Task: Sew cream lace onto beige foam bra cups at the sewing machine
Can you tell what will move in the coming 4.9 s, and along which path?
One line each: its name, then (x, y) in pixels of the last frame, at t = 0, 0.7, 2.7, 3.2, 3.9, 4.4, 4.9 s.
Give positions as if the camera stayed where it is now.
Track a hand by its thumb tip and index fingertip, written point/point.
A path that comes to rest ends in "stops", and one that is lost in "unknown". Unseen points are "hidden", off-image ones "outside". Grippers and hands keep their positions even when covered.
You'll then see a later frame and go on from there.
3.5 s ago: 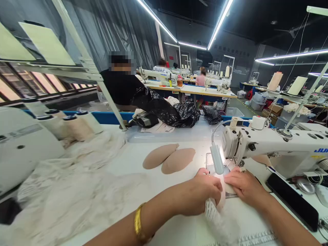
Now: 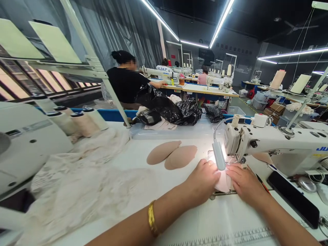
cream lace panel: (224, 175) (225, 174) (224, 172) (220, 170) (168, 223) outside (194, 208)
beige foam bra cup: (223, 182) (224, 178) (216, 161) (211, 154) (214, 155) stops
left hand: (208, 185)/(212, 187) (206, 179)/(210, 183) (213, 185)/(213, 188) (215, 185)/(219, 182) (148, 224)/(148, 231) (171, 209)/(150, 233) (183, 174)/(184, 165)
right hand: (236, 178)/(226, 178) (237, 178)/(224, 173) (235, 180)/(227, 183) (235, 176)/(230, 177) (190, 232)/(190, 196) (193, 227)/(200, 221) (204, 191)/(209, 188)

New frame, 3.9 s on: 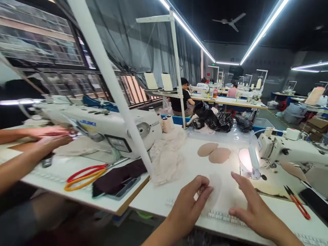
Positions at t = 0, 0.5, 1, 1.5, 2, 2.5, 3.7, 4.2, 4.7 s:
cream lace panel: (218, 191) (227, 212) (228, 195) (226, 191) (232, 205) (231, 209) (244, 180) (244, 180) (245, 174)
beige foam bra cup: (220, 155) (220, 155) (220, 155) (223, 154) (230, 193) (229, 203) (247, 183) (248, 184) (249, 179)
left hand: (208, 187)/(206, 192) (221, 182)/(207, 195) (221, 167)/(221, 161) (223, 154)/(220, 159) (225, 186)/(223, 192) (235, 207)/(241, 193) (243, 184)/(238, 189) (247, 186)/(243, 186) (248, 180)/(242, 184)
right hand: (231, 204)/(228, 182) (234, 198)/(236, 202) (237, 184)/(240, 185) (237, 181)/(240, 178) (245, 183)/(245, 180) (245, 196)/(239, 183) (257, 188)/(248, 189) (258, 187)/(251, 190) (259, 186)/(253, 189)

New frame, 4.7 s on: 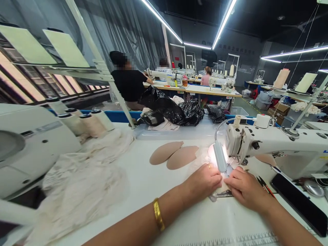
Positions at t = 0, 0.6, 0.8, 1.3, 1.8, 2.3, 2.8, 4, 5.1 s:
cream lace panel: (218, 174) (215, 171) (212, 166) (211, 157) (212, 158) (210, 159) (200, 222) (206, 219) (211, 216)
beige foam bra cup: (222, 179) (224, 180) (224, 179) (224, 173) (224, 172) (219, 167) (195, 211) (215, 214) (220, 211)
left hand: (221, 181)/(213, 188) (222, 181)/(215, 190) (223, 179)/(217, 187) (226, 174)/(220, 179) (222, 171)/(219, 178) (217, 172)/(218, 177) (202, 215)/(205, 199) (200, 202)/(208, 199) (210, 196)/(215, 195)
right hand: (233, 185)/(227, 189) (234, 185)/(235, 192) (234, 183)/(230, 187) (233, 180)/(227, 182) (236, 182)/(229, 183) (227, 179)/(224, 176) (210, 228)/(208, 205) (223, 217)/(232, 185) (226, 215)/(236, 185)

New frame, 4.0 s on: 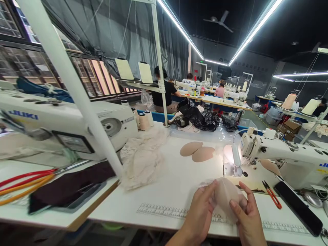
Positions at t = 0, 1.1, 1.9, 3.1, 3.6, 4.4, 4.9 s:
cream lace panel: (220, 198) (224, 197) (241, 211) (233, 201) (233, 193) (233, 184) (233, 181)
beige foam bra cup: (227, 196) (231, 195) (237, 205) (234, 185) (233, 178) (233, 173) (233, 172)
left hand: (220, 181)/(223, 183) (227, 177)/(229, 181) (223, 217)/(229, 213) (215, 190)/(226, 197) (223, 182)/(224, 186) (226, 178)/(227, 180) (222, 179)/(227, 182)
right hand: (233, 199)/(240, 183) (235, 199)/(243, 183) (236, 195)/(232, 194) unknown

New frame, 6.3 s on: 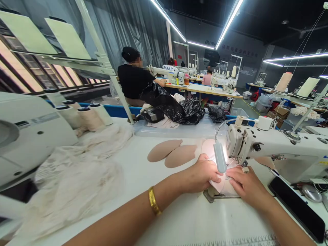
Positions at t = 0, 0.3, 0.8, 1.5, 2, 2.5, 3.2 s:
beige foam bra cup: (221, 180) (221, 178) (221, 176) (221, 175) (220, 175) (219, 169) (218, 161)
left hand: (209, 179)/(212, 188) (206, 177)/(210, 185) (207, 175)/(211, 182) (210, 176)/(215, 182) (210, 178)/(214, 183) (215, 188)/(213, 195) unknown
right hand: (232, 180)/(225, 178) (233, 179)/(225, 172) (234, 178)/(228, 174) (238, 173)/(237, 174) (238, 175)/(234, 171) (233, 188)/(229, 193) (233, 181)/(226, 179)

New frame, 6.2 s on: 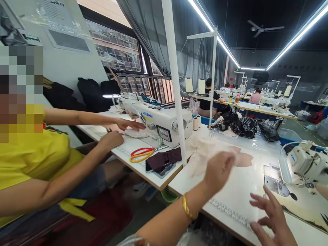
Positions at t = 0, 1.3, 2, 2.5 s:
cream lace panel: (208, 152) (245, 187) (233, 176) (232, 179)
left hand: (236, 167)/(238, 166) (240, 159)/(235, 170) (226, 146)/(230, 148) (240, 169)/(241, 173)
right hand: (254, 215)/(252, 193) (280, 194)/(276, 186) (282, 224)/(279, 232) (312, 218)/(314, 213)

